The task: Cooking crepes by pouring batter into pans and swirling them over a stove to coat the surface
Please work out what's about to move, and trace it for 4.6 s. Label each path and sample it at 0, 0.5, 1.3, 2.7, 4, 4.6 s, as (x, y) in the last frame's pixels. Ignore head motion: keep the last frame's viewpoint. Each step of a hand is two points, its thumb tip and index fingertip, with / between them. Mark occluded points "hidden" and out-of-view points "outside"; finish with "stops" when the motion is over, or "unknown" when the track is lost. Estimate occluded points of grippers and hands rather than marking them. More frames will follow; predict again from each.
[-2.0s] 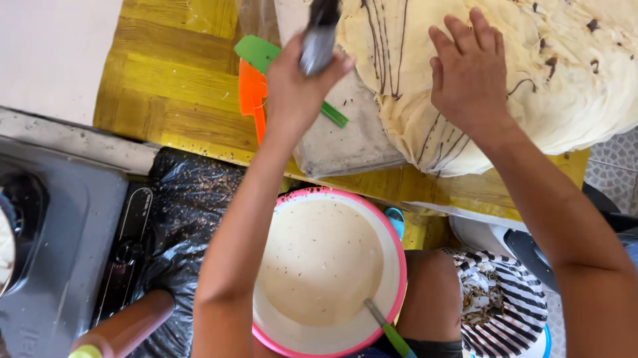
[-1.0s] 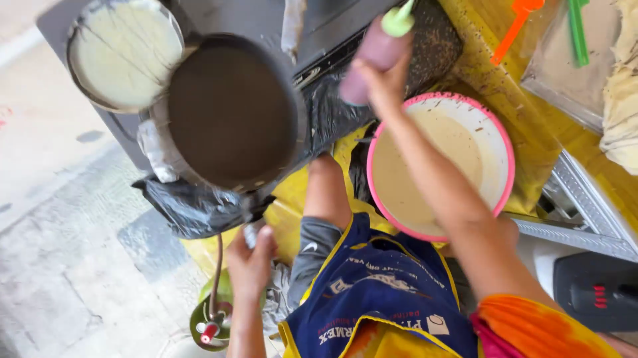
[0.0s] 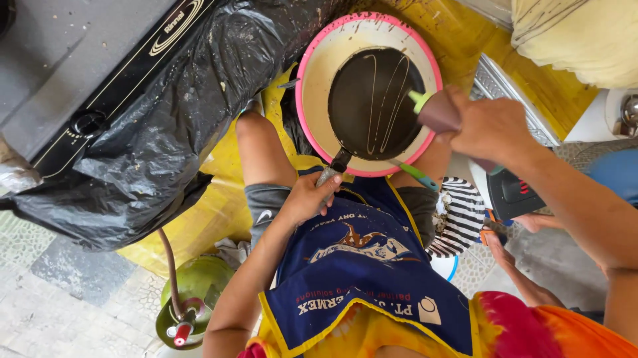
black frying pan with wrapped handle: (377, 103) (60, 83) (347, 93) (350, 61) (410, 86) (424, 91)
squeeze bottle with green cap: (444, 114) (271, 17) (214, 24) stops
metal ladle with green handle: (411, 171) (411, 171) (421, 140) (439, 67) (494, 103) (488, 77)
left hand: (339, 175)/(335, 191) (221, 220)/(215, 221) (318, 169)/(303, 183) (330, 155)/(335, 165) (356, 165)/(346, 171) (368, 177)/(366, 179)
right hand: (436, 147)/(442, 102) (256, 48)/outside (446, 151)/(444, 151) (497, 119)/(486, 97) (507, 157)/(521, 143) (512, 135)/(511, 113)

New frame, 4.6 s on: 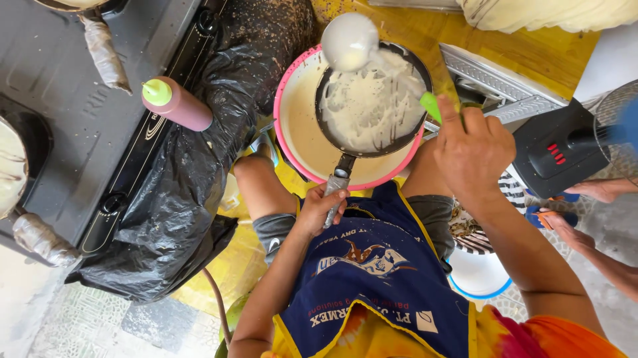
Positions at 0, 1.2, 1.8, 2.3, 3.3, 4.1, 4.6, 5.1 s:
black frying pan with wrapped handle: (373, 99) (357, 105) (360, 103) (337, 98) (69, 231) outside hidden hidden
black frying pan with wrapped handle: (98, 40) (98, 40) (98, 40) (98, 40) outside outside hidden hidden
metal ladle with green handle: (394, 78) (393, 78) (369, 92) (400, 144) (403, 174) stops
left hand: (344, 191)/(346, 193) (328, 183)/(326, 187) (327, 181)/(327, 187) (305, 194)/(296, 187) (184, 292)/(183, 289) (95, 26)/(123, 43) (248, 276)/(258, 290) (236, 354)/outside
right hand: (450, 119)/(438, 100) (443, 125)/(437, 109) (420, 134)/(411, 117) (425, 161)/(429, 160) (73, 55)/(142, 75) (354, 51)/(330, 37) (415, 105)/(429, 104) unknown

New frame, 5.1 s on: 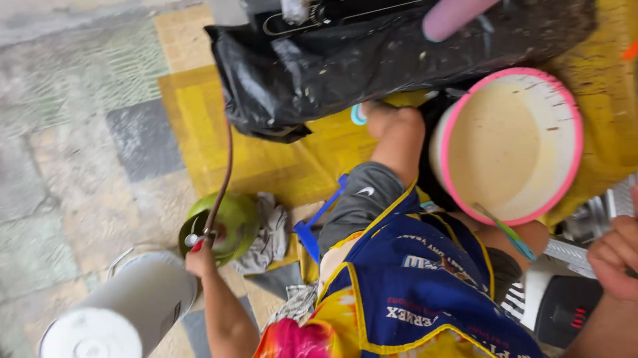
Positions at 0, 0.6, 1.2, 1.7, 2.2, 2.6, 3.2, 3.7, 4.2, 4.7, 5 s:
black frying pan with wrapped handle: hidden outside outside outside outside (415, 32) (556, 159) (506, 79) (458, 24) (526, 141) (550, 134)
squeeze bottle with green cap: (454, 15) (454, 15) (454, 15) (454, 15) (454, 15) (549, 17) (581, 192) (606, 132) (492, 5) stops
metal ladle with green handle: (503, 231) (503, 231) (503, 231) (503, 231) (503, 231) (503, 231) (503, 231) (503, 231) (517, 219) (530, 206) (576, 222)
left hand: (207, 234)/(199, 252) (211, 238)/(204, 243) (353, 139)/(339, 136) (422, 138)/(407, 124) (454, 155)/(445, 138) (377, 165)/(367, 187) (469, 205)/(451, 218) (415, 178)/(412, 188) (390, 185)/(383, 193) (435, 180)/(416, 185) (451, 158)/(430, 149)

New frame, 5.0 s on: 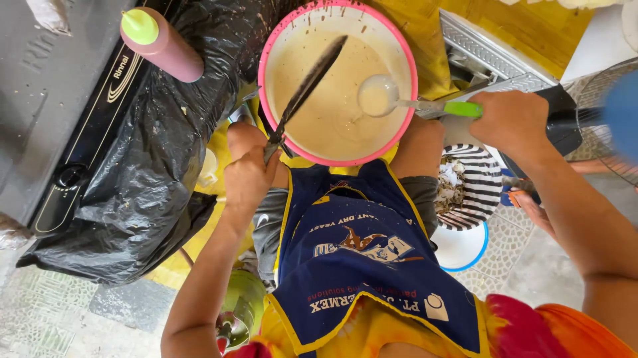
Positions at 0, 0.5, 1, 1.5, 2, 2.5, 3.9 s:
black frying pan with wrapped handle: (314, 80) (302, 58) (288, 56) (344, 93) (349, 81) (356, 83) (309, 79)
metal ladle with green handle: (419, 104) (375, 69) (361, 62) (383, 76) (405, 76) (393, 74) hidden
left hand: (280, 154)/(261, 162) (281, 124)/(285, 142) (301, 150)/(310, 159) (317, 131)/(316, 149) (321, 160)/(315, 170) (321, 162)/(319, 171) (295, 166)/(295, 175)
right hand: (475, 119)/(475, 113) (441, 114)/(430, 86) (431, 105)/(418, 77) (425, 121)/(426, 98) (440, 126)/(447, 104) (427, 123)/(436, 97) (123, 197)/(129, 189)

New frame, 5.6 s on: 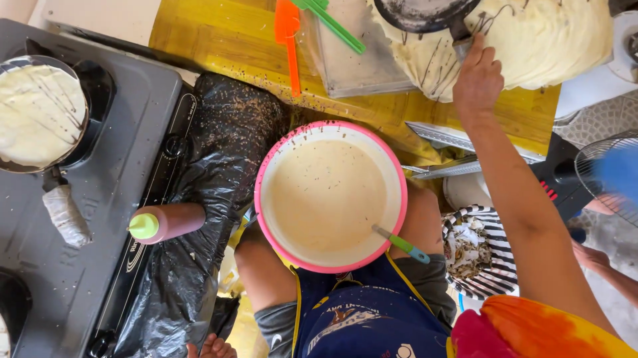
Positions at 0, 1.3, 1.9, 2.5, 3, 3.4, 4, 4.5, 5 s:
black frying pan with wrapped handle: (424, 10) (148, 305) (325, 236) (255, 237) (81, 322) (283, 165) (484, 240) (349, 194) (259, 214)
squeeze bottle with green cap: (166, 222) (197, 191) (364, 276) (308, 196) (176, 196) stops
green plastic spatula: (331, 24) (331, 24) (331, 24) (331, 24) (331, 24) (431, 126) (548, 246) (439, 151) hidden
right hand: (474, 69)/(484, 35) (187, 213)/(195, 171) (359, 291)/(359, 243) (290, 208)/(303, 167) (245, 136)/(229, 108) (391, 70)/(388, 53) (536, 281)/(536, 276) (443, 190)/(448, 168) (314, 139)/(310, 116)

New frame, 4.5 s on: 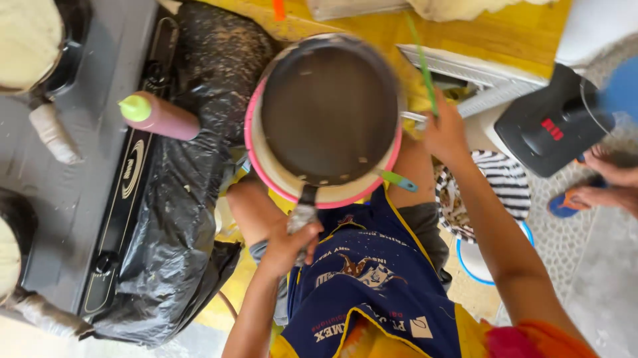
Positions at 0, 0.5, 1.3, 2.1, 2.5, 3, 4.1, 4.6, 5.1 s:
black frying pan with wrapped handle: (329, 111) (241, 139) (279, 149) (288, 126) (268, 129) (308, 117) (323, 135) (316, 157) (301, 145)
metal ladle with green handle: (395, 179) (395, 179) (385, 157) (346, 136) (327, 115) (335, 147) (404, 110) (369, 182) (355, 191)
green plastic spatula: (425, 70) hidden hidden hidden hidden hidden hidden hidden outside
left hand: (318, 226)/(321, 230) (272, 233)/(272, 233) (285, 223)/(281, 240) (274, 183)/(281, 196) (265, 197)/(284, 205) (301, 181)/(314, 193) (307, 209)/(297, 213) (279, 217)/(271, 208) (274, 216)/(270, 211)
right hand: (430, 115)/(436, 91) (292, 54)/(289, 31) (406, 160)/(407, 160) (411, 155)/(392, 140) (390, 139)/(373, 126) (399, 170)/(381, 155) (437, 153)/(445, 134) (382, 184)/(383, 181) (351, 207)/(353, 185)

